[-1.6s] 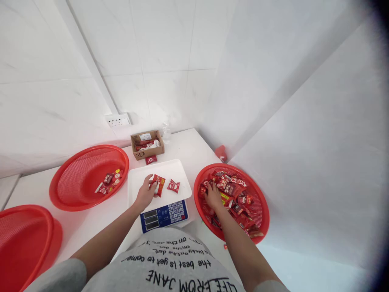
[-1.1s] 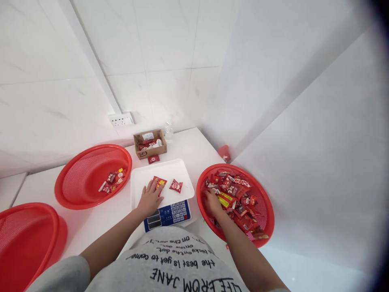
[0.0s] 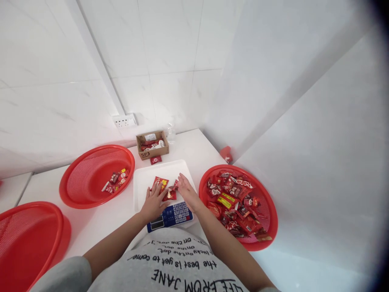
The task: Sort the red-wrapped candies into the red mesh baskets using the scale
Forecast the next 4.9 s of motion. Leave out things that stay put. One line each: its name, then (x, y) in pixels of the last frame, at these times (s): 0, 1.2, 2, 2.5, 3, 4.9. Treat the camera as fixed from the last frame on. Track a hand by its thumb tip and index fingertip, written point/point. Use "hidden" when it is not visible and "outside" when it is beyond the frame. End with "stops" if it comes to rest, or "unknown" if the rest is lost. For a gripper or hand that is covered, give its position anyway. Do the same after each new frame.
red and yellow candy packet: (161, 185) (160, 182) (165, 178) (170, 181) stops
red candy with pale yellow picture: (171, 193) hidden hidden (150, 185) (151, 185) (153, 191)
left hand: (167, 202)/(168, 190) (172, 194)/(171, 183) (166, 196)/(172, 179) (168, 191)/(166, 179) (169, 194)/(169, 182) (91, 204)/(81, 199)

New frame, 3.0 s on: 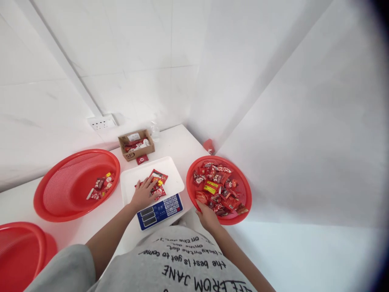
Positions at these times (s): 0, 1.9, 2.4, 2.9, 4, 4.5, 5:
red mesh basket: (77, 184) (77, 184) (47, 194) outside stops
red mesh basket: (17, 258) (17, 258) (17, 258) (24, 267) (75, 208) stops
red candy with white logo: (159, 192) (159, 192) (159, 192) (159, 192) (159, 192) (159, 192) (150, 193)
red candy with pale yellow picture: (139, 186) (142, 191) (142, 191) (142, 191) (135, 189) (96, 216) (96, 216)
left hand: (158, 192)/(157, 180) (75, 214)/(62, 212) unknown
right hand: (198, 211)/(195, 199) (199, 206)/(197, 197) (199, 206)/(197, 197) (199, 206)/(197, 197) (192, 198)/(192, 190) stops

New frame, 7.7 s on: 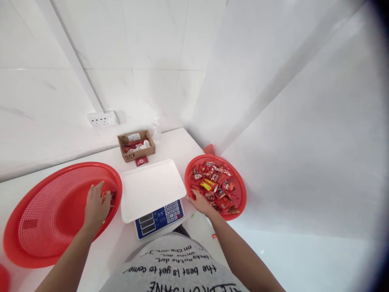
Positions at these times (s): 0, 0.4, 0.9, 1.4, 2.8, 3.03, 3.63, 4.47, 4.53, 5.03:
square red packet with gold print: hidden hidden hidden hidden (158, 202) (158, 199) (150, 196) (152, 194) stops
left hand: (109, 190)/(105, 181) (151, 194)/(152, 184) (157, 198)/(159, 192) (170, 202)/(172, 195) (160, 196)/(165, 194) (158, 201)/(157, 187) (148, 193)/(145, 183) (152, 194)/(152, 185) stops
right hand: (189, 196)/(190, 189) (194, 196)/(194, 187) (194, 186)/(192, 181) unknown

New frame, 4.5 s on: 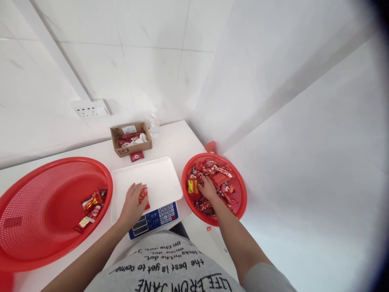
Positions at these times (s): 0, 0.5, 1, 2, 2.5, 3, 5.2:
square red packet with gold print: (143, 198) (144, 198) (145, 197) (129, 199) stops
red and white candy: hidden hidden hidden (152, 193) (156, 191) (153, 184) (153, 185)
dark red candy: hidden hidden hidden (164, 196) (164, 198) hidden (173, 186)
left hand: (145, 196)/(146, 186) (145, 197)/(147, 188) (148, 196)/(150, 189) (138, 210)/(143, 198) (155, 209)/(156, 192) (160, 204)/(160, 188) (158, 211)/(161, 203)
right hand: (200, 184)/(202, 174) (190, 175)/(196, 168) (193, 176)/(193, 172) (165, 191)/(164, 185) (165, 202)/(163, 191) (164, 203)/(162, 195) unknown

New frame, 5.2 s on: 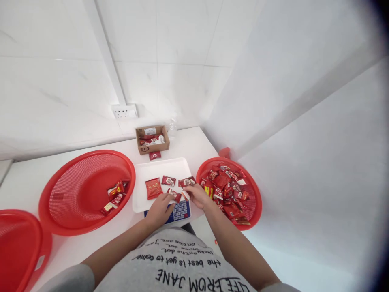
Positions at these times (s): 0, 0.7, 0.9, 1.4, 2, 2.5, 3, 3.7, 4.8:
dark red candy: (188, 182) hidden hidden hidden (175, 192) (181, 186) stops
red and white candy: (174, 195) (168, 195) (170, 195) (170, 197) (164, 197) (163, 193) stops
small white and red candy: hidden (178, 201) (181, 212) (182, 211) (184, 211) (189, 210) (203, 204) hidden hidden
left hand: (173, 202)/(176, 196) (162, 202)/(166, 192) (163, 199)/(166, 187) (163, 204)/(168, 193) (161, 204)/(165, 199) (161, 201)/(161, 189) (157, 199)/(158, 189) (155, 203)/(156, 193) (129, 195)/(128, 185)

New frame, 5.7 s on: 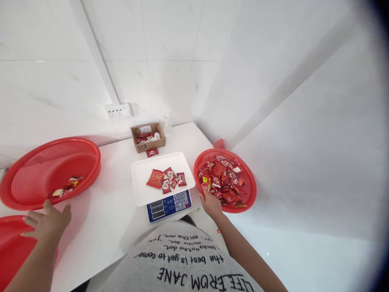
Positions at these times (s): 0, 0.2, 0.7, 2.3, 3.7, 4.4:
red mesh basket: (17, 253) (17, 253) (69, 251) (73, 249) stops
red and white candy: (166, 186) (166, 186) (166, 186) (166, 186) (134, 186) hidden
small red candy: (174, 182) (174, 182) (174, 182) (174, 182) (174, 182) (145, 180)
left hand: (69, 200)/(52, 195) (75, 202)/(53, 198) (114, 186)/(108, 178) (115, 205)/(118, 191) (138, 185)/(139, 187) (148, 183)/(146, 175)

